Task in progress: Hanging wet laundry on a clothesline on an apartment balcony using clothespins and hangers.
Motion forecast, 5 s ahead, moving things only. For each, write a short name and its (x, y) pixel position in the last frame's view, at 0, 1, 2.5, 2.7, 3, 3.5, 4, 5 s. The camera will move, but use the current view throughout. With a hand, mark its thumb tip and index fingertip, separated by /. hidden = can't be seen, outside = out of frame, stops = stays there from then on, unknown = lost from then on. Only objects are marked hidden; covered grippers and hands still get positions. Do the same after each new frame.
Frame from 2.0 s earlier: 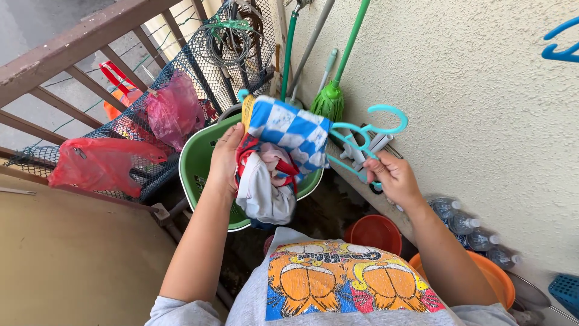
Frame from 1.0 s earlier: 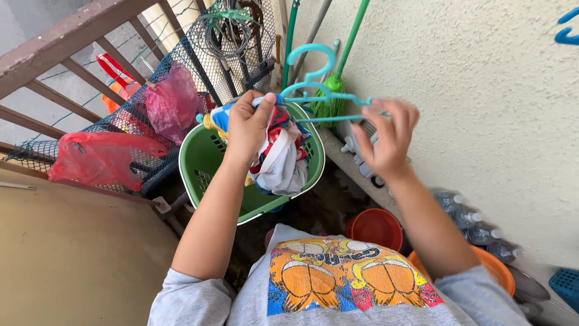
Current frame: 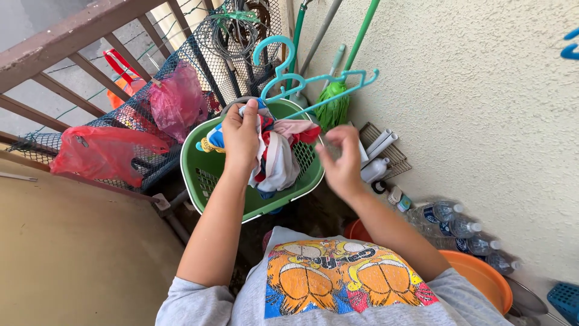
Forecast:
turquoise plastic hanger: (286, 91) (291, 92) (247, 132) (261, 131) (272, 134) (268, 132) (267, 123) (289, 129)
blue and white checkered underwear: (214, 139) (218, 139) (158, 168) (178, 160) (194, 154) (202, 164) (198, 158) (209, 145)
light grey underwear: (280, 165) (299, 148) (370, 141) (359, 123) (324, 150) (333, 141) (324, 127) (339, 149)
pink underwear with red waistband: (294, 131) hidden (229, 178) (247, 175) (258, 177) (265, 177) (263, 172) (272, 171)
left hand: (254, 101)/(260, 110) (258, 103)/(261, 112) (205, 142)/(205, 152) (227, 140)/(227, 147) (240, 137)/(241, 144) (235, 139)/(238, 147) (233, 132)/(235, 141) (253, 129)/(253, 137)
right hand: (320, 143)/(332, 135) (334, 140)/(331, 132) (384, 129)/(375, 118) (370, 111)/(361, 102) (319, 124)/(310, 121) (318, 128)/(322, 119) (359, 121)/(367, 114) (384, 134)/(383, 130)

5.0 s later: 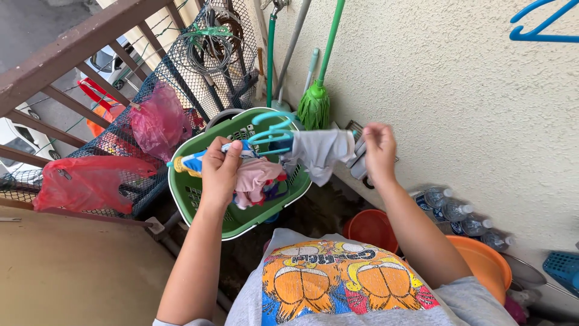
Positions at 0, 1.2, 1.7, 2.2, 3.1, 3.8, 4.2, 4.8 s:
turquoise plastic hanger: (270, 138) (308, 114) (321, 101) (334, 97) (299, 103) (280, 116) (271, 122) outside
blue and white checkered underwear: (192, 163) (251, 105) (254, 84) (254, 92) (232, 112) (214, 98) (198, 129) outside
light grey underwear: (320, 151) (341, 174) (340, 162) (348, 164) (335, 166) (301, 170) (289, 178) (282, 76)
pink underwear with red waistband: (258, 180) (307, 159) (297, 152) (299, 156) (288, 177) (240, 182) (235, 145) outside
left hand: (234, 142)/(235, 149) (294, 163)/(287, 137) (273, 166)/(271, 155) (266, 140)/(264, 142) (279, 186)/(281, 175) (256, 168)/(265, 144) (244, 118)/(247, 95) (233, 67)/(225, 34)
right hand: (363, 131)/(362, 127) (316, 140)/(315, 141) (328, 131)/(323, 121) (340, 129)/(335, 121) (309, 141)/(305, 133) (290, 144)/(283, 134) (281, 145)/(281, 146) (277, 4)/outside

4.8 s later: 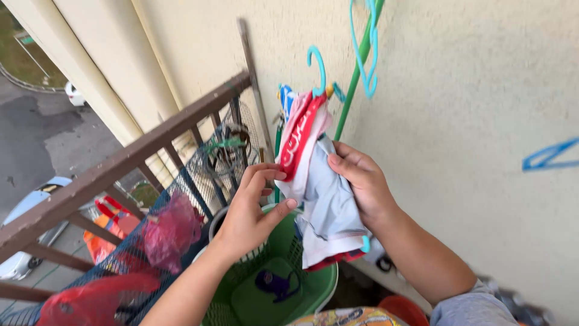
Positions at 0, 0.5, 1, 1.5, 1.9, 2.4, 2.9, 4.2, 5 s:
turquoise plastic hanger: (318, 89) outside outside hidden hidden hidden hidden hidden outside
light grey underwear: (329, 204) (295, 21) (285, 29) (323, 37) stops
pink underwear with red waistband: (301, 140) outside outside hidden hidden hidden hidden (294, 29) (294, 29)
purple school necktie: (274, 283) (274, 283) (274, 283) (274, 283) (274, 283) (274, 283) (278, 287) (320, 273) (500, 153)
left hand: (295, 206)/(284, 179) (333, 85)/(319, 57) (312, 75)/(297, 47) (277, 187)/(265, 173) outside outside outside/(226, 325) (316, 252)/(320, 239) (574, 106)/outside
right hand: (330, 156)/(312, 150) outside (289, 10)/(282, 13) (279, 162)/(281, 143) (281, 271)/(280, 269) (268, 286)/(267, 282) (267, 285)/(263, 280) outside/(355, 319) outside

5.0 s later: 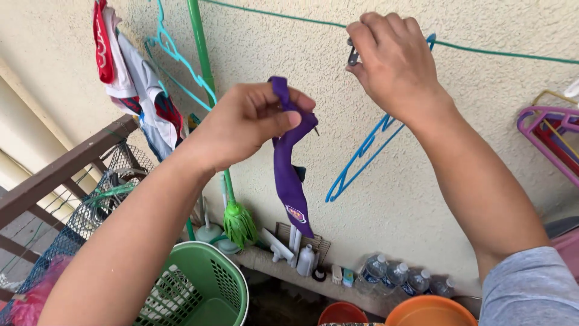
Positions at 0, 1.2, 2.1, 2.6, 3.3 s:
purple school necktie: (289, 168) (309, 72) (314, 93) (302, 131) (302, 131)
grey clothespin: (353, 52) outside (331, 7) hidden hidden
left hand: (296, 123)/(309, 111) outside (301, 40)/(301, 19) (202, 263)/(197, 248) outside
right hand: (351, 70)/(354, 32) outside (319, 24)/(333, 4) (346, 204)/(344, 188) outside/(125, 320)

